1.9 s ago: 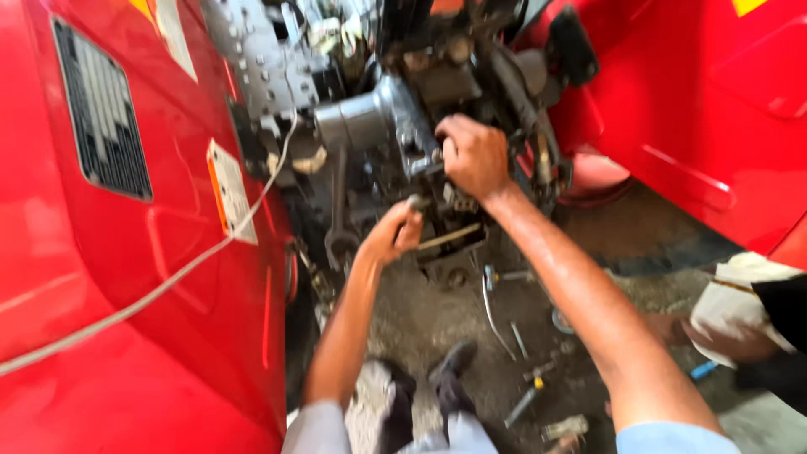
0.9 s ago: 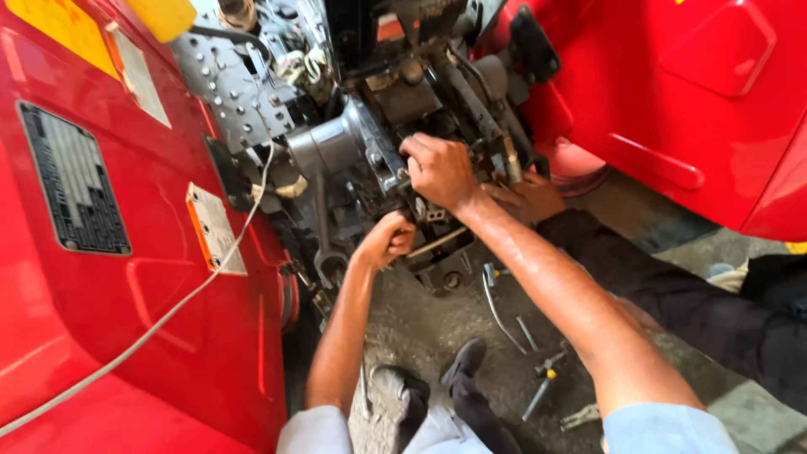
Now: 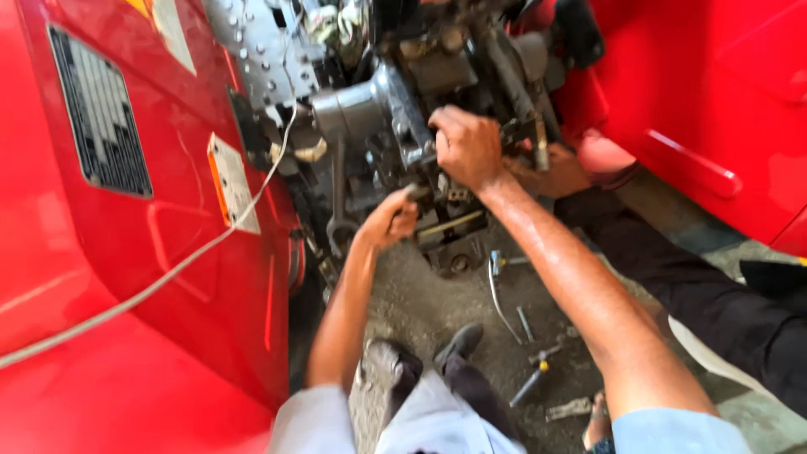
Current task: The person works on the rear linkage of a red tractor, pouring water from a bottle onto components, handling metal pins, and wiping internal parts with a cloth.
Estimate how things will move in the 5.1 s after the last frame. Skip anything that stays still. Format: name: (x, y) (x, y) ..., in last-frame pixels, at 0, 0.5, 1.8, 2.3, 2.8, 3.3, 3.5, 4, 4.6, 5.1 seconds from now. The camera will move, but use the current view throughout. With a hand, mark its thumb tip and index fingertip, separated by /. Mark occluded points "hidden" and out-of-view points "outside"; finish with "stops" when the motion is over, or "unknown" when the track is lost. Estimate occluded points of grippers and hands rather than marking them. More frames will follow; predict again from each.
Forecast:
left hand: (410, 198)/(410, 203) (427, 200)/(417, 210) (429, 212)/(431, 200) (419, 210)/(433, 194) (424, 205)/(437, 195) (424, 204)/(435, 195) (412, 207)/(426, 195) (410, 202)/(424, 191) (414, 199)/(430, 189) (408, 202)/(425, 190)

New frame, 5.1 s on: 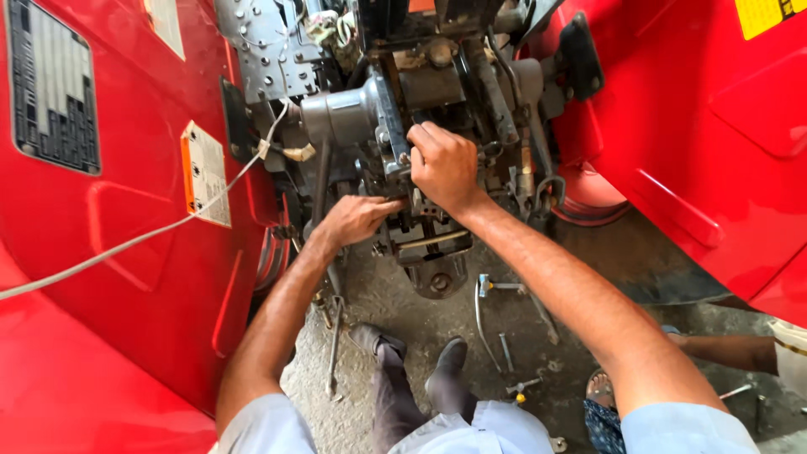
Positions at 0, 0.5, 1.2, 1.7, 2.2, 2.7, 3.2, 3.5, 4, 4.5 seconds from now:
small folded grey-brown abrasive cloth: (398, 201) (406, 202) (399, 205) (407, 203) (412, 206) (407, 207) hidden hidden hidden (387, 227)
left hand: (386, 213)/(404, 203) (401, 211)/(409, 207) (384, 195)/(411, 212) (399, 193)/(405, 222) (402, 198)/(403, 222) (411, 205)/(412, 210) (394, 201)/(398, 212) (390, 188)/(396, 191) (373, 209)/(380, 205) (381, 211)/(385, 227)
right hand: (419, 143)/(417, 142) (418, 139)/(412, 136) (419, 142)/(411, 142) (419, 143)/(412, 140) (416, 151)/(410, 149) (415, 148)/(411, 147) (410, 149)/(407, 148) (409, 154)/(412, 145) (386, 172)/(385, 159) (400, 170)/(404, 170)

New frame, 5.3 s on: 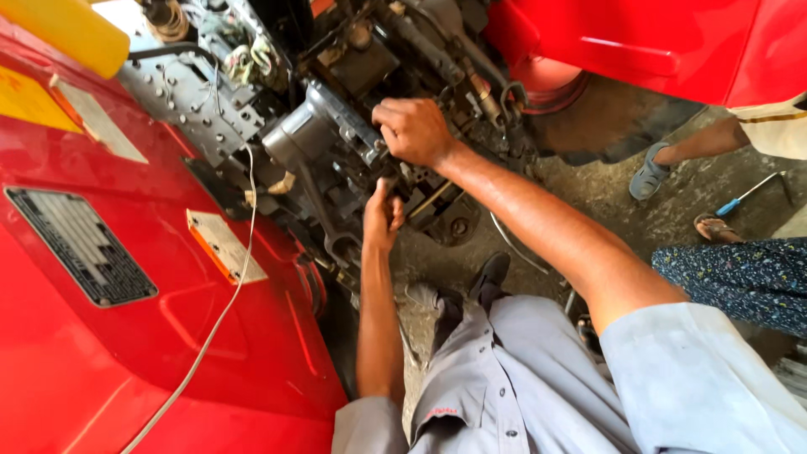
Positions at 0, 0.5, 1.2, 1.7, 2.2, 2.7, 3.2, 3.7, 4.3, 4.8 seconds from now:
small folded grey-brown abrasive cloth: (391, 189) (399, 184) (388, 189) (398, 183) (403, 177) (396, 179) (390, 179) (409, 180) (403, 177) (397, 167)
left hand: (379, 179)/(396, 200) (385, 174)/(400, 199) (380, 181)/(394, 199) (391, 172)/(397, 189) (396, 174)/(404, 184) (385, 175)/(396, 193) (382, 175)/(397, 188) (412, 182)/(418, 182) (399, 195)/(401, 178) (398, 177)/(401, 168)
right hand: (383, 124)/(383, 124) (384, 128)/(381, 127) (381, 126)/(378, 125) (385, 124)/(383, 122) (389, 116)/(386, 116) (390, 114)/(386, 113) (387, 111)/(383, 111) (390, 112)/(384, 112) (391, 112)/(386, 113) (392, 102)/(387, 102)

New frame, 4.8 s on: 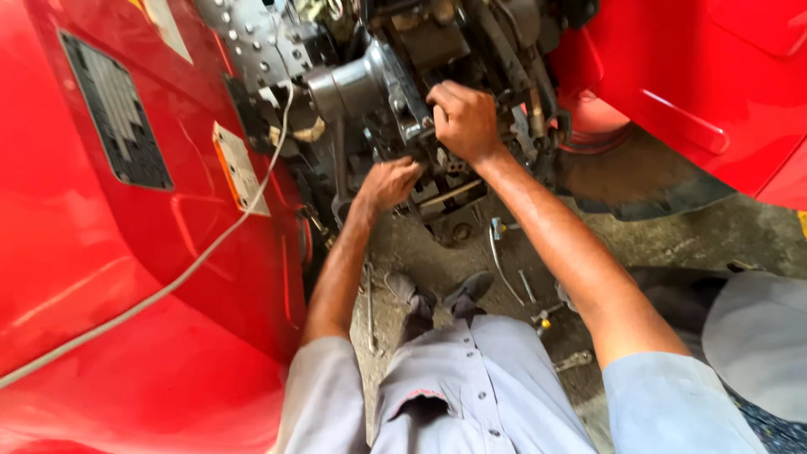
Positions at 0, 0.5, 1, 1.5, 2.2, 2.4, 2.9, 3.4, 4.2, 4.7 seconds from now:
small folded grey-brown abrasive cloth: (417, 165) (424, 162) (430, 160) (417, 158) (419, 151) (424, 150) stops
left hand: (416, 176)/(421, 167) (423, 173)/(425, 161) (427, 165)/(430, 151) (426, 165)/(417, 154) (429, 154)/(430, 156) (433, 152)/(437, 152) (435, 154)/(441, 159) (440, 155)/(447, 162) (437, 158)/(435, 166) (438, 156)/(435, 167)

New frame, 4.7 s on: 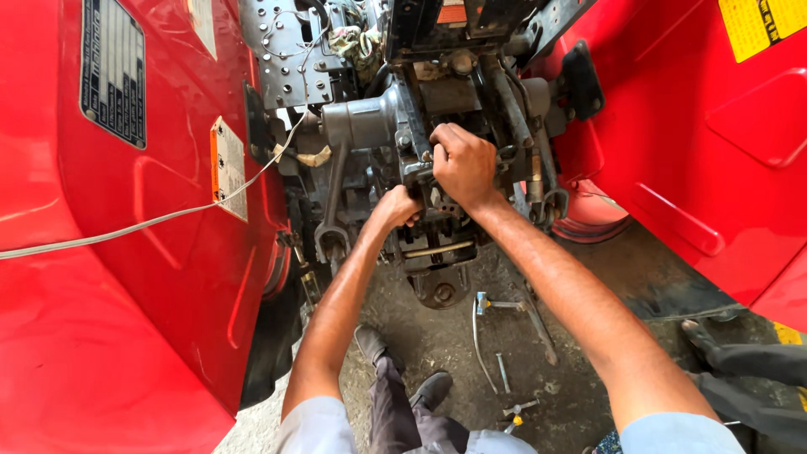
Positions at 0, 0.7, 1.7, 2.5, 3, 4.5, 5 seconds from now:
small folded grey-brown abrasive cloth: (414, 193) (414, 190) (411, 194) (398, 220) (400, 217) (384, 203) (418, 199)
left hand: (424, 202)/(418, 213) (423, 203)/(425, 203) (413, 200)/(418, 203) (387, 220)/(398, 211) (398, 216)/(402, 215) (383, 211)/(387, 206) (419, 194)/(423, 203)
right hand: (442, 142)/(437, 141) (442, 137)/(436, 137) (437, 141)/(431, 141) (440, 139)/(433, 141) (441, 137)/(433, 137) (448, 127)/(435, 126) (448, 126)/(436, 128)

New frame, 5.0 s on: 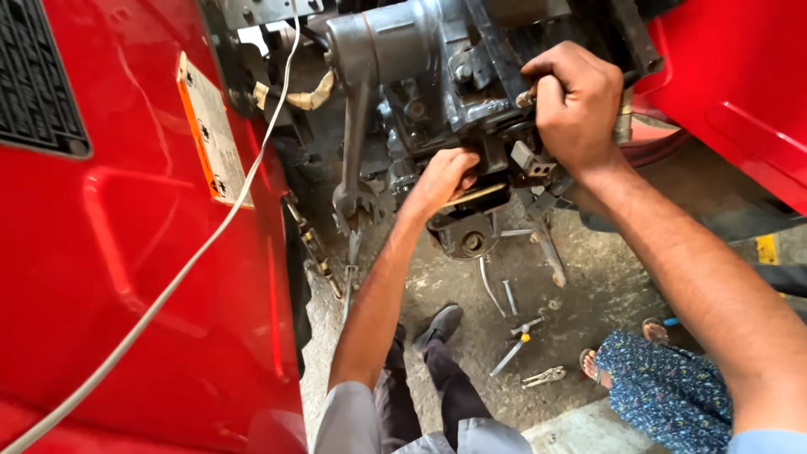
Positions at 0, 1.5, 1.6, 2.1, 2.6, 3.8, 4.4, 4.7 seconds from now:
small folded grey-brown abrasive cloth: (472, 161) (461, 172) (466, 166) (472, 167) (456, 169) (454, 167) (467, 158) (470, 150)
left hand: (474, 156)/(476, 166) (463, 158)/(455, 188) (466, 156)/(454, 187) (472, 156)/(460, 188) (452, 152)/(452, 193) (446, 151)/(449, 194) (453, 132)/(459, 175) (458, 129)/(466, 173)
right hand: (555, 74)/(535, 75) (550, 80)/(537, 77) (548, 82)/(535, 79) (542, 73)/(536, 69) (546, 58)/(544, 64) (615, 103)/(625, 79) (602, 95)/(610, 77) (603, 94)/(607, 76)

